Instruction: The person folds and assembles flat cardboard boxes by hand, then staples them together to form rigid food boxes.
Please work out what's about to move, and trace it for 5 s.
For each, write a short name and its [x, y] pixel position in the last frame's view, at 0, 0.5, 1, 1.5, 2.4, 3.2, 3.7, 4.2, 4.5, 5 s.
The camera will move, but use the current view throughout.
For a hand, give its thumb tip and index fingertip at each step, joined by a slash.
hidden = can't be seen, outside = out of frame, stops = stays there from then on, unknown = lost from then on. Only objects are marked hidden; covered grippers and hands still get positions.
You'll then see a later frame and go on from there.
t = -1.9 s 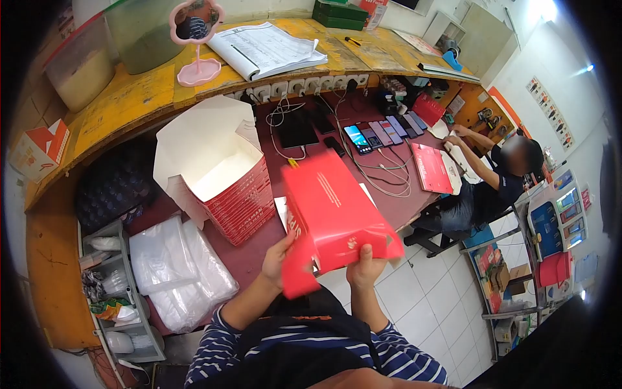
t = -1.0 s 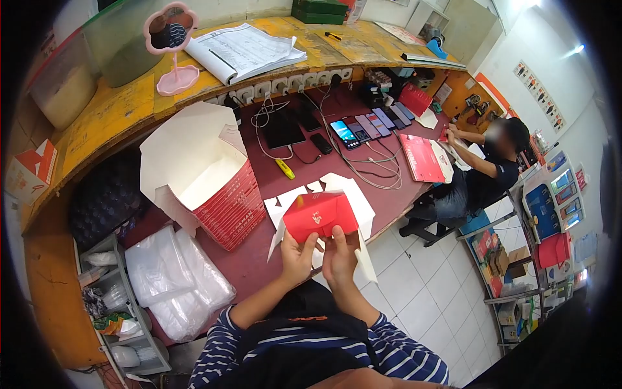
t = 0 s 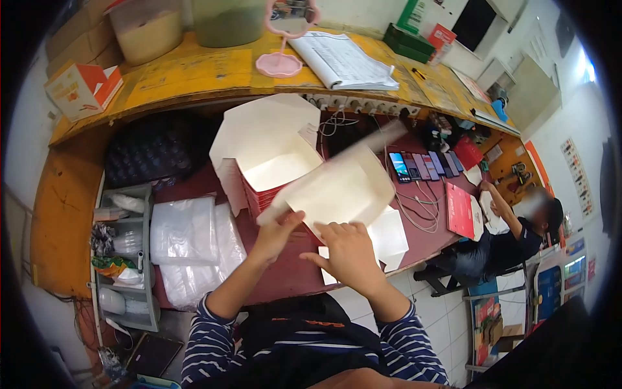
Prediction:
red cardboard food box: [338, 190] [267, 163] [267, 171] [272, 175] [275, 173] [261, 158] hidden hidden hidden hidden
red cardboard food box: [387, 238] [387, 238] [387, 238] [387, 238] [361, 239] [355, 235] [405, 235] [378, 230] [382, 245] [392, 240]
stack of nested red food boxes: [272, 180] [272, 180] [272, 180] [272, 180] [286, 205] [272, 181] stops
left hand: [304, 217]/[294, 196] [245, 215]/[246, 210] [247, 228]/[253, 222] [239, 222]/[242, 208] [282, 219]/[254, 196] [349, 264]/[348, 247] [362, 261]/[369, 275] [376, 264]/[374, 247] [353, 278]/[372, 259] [359, 251]/[352, 250]
right hand: [311, 245]/[323, 232] [245, 205]/[263, 202] [254, 214]/[264, 211] [254, 208]/[258, 208] [321, 244]/[335, 240] [352, 255]/[347, 257] [410, 267]/[409, 258] [396, 273]/[402, 276] [414, 267]/[415, 259] [375, 276]/[393, 263]

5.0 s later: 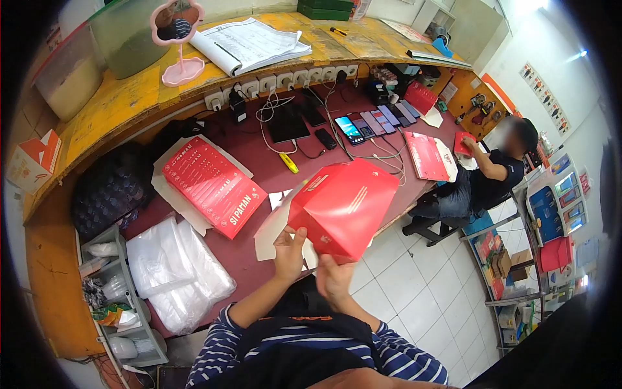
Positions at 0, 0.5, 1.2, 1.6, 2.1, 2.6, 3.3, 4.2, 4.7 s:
red cardboard food box: [338, 209] [315, 234] [326, 202] [322, 206] [315, 211] [306, 214] [282, 214] [309, 200] [323, 199]
stack of nested red food boxes: [212, 185] [212, 185] [212, 185] [212, 185] [212, 185] [212, 185] [212, 185] [211, 186] [219, 197]
left hand: [305, 230]/[298, 231] [259, 211]/[273, 209] [309, 233]/[301, 212] [309, 231]/[311, 217] [296, 231]/[300, 238] [286, 231]/[286, 241] [260, 227]/[265, 226] [170, 181]/[156, 178] [173, 192]/[173, 201]
right hand: [326, 253]/[344, 234] [373, 244]/[358, 235] [360, 224]/[362, 213] [339, 226]/[348, 221] [323, 229]/[333, 213] [319, 221]/[325, 208] [287, 232]/[297, 216] [293, 234]/[304, 223] [307, 231]/[310, 227]

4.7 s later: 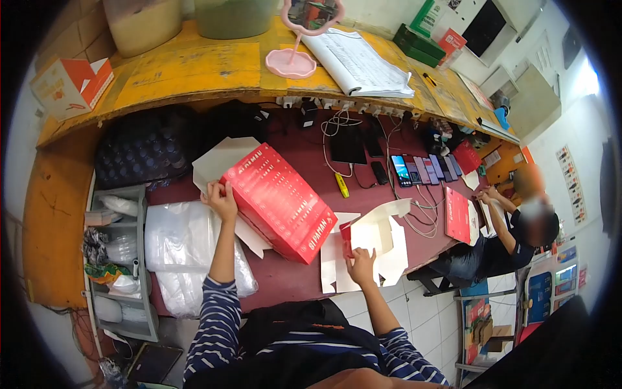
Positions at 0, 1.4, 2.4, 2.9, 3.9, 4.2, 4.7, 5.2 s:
red cardboard food box: [371, 233] [276, 206] [282, 203] [277, 154] hidden hidden hidden hidden
red cardboard food box: [338, 265] [338, 265] [338, 265] [338, 265] [377, 220] [388, 252] [402, 248] [369, 268]
stack of nested red food boxes: [277, 202] [278, 286] [302, 244] [288, 208] [299, 173] stops
left hand: [230, 181]/[225, 189] [273, 279]/[278, 273] [295, 253]/[276, 247] [258, 198]/[247, 176] [344, 263]/[355, 261] [362, 271]/[359, 255] [339, 258]/[350, 248] [310, 243]/[316, 238]
right hand: [347, 259]/[351, 255] [274, 262]/[279, 256] [309, 168]/[322, 174] [319, 141]/[324, 153] [403, 273]/[395, 267] [397, 279]/[404, 282] [374, 287]/[393, 271] [405, 279]/[398, 267]

